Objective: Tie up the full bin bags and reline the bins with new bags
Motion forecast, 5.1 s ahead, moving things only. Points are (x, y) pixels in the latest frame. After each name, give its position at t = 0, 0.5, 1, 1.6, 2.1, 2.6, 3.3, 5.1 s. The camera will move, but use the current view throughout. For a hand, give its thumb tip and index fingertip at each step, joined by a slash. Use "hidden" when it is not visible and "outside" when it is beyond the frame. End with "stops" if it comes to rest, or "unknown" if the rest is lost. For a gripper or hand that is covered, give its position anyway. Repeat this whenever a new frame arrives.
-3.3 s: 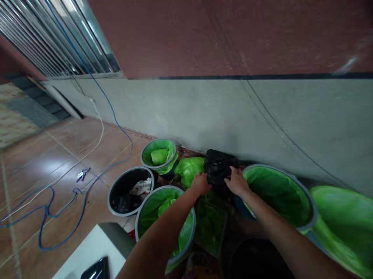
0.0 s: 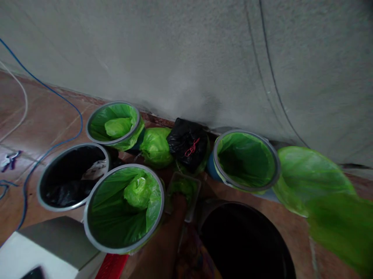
green bin liner: hidden outside outside outside (272, 274) outside (295, 277) (214, 216)

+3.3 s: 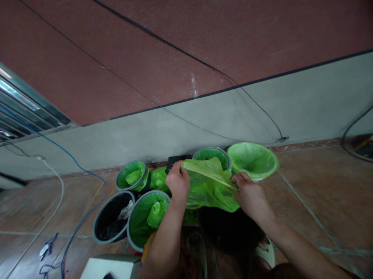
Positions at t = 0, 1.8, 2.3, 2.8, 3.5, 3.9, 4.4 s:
green bin liner: (209, 186) (190, 189) (200, 183) (214, 186) (220, 185) (230, 201) (229, 197)
right hand: (238, 189)/(231, 187) (230, 185)/(225, 187) (262, 161)/(263, 161) (272, 158)/(275, 157) (298, 155)/(298, 150) (221, 173)/(216, 168) (229, 173)/(227, 172)

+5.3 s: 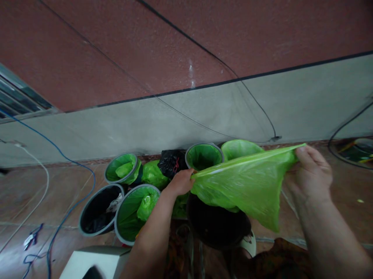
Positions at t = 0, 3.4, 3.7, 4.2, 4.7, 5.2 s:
green bin liner: (248, 184) (223, 180) (232, 204) (224, 196) (229, 190) (224, 181)
left hand: (194, 180)/(198, 178) (185, 161)/(180, 148) (212, 177)/(212, 153) (213, 175)/(214, 178) (205, 174)/(201, 181) (170, 173)/(172, 176)

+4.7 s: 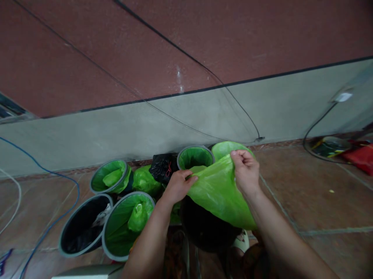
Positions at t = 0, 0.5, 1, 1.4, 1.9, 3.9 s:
green bin liner: (220, 192) (215, 183) (216, 181) (208, 196) (197, 196) (188, 178)
left hand: (196, 177)/(193, 185) (162, 179)/(164, 182) unknown
right hand: (232, 152)/(234, 158) (266, 146)/(263, 153) (279, 149)/(277, 154) (222, 159)/(224, 164) (200, 183)/(201, 184) (218, 179)/(211, 172)

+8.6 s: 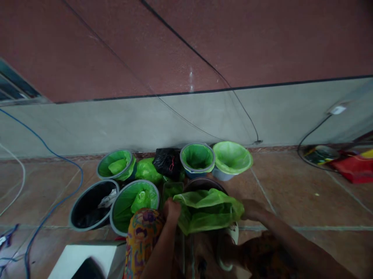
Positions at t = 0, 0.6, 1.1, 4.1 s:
green bin liner: (207, 209) (207, 209) (205, 203) (204, 201)
left hand: (174, 202)/(174, 201) (204, 201)/(206, 199) (193, 183)/(192, 189) (208, 218)/(206, 203)
right hand: (238, 213)/(236, 208) (218, 194)/(218, 199) (218, 182)/(216, 185) (231, 196)/(232, 205)

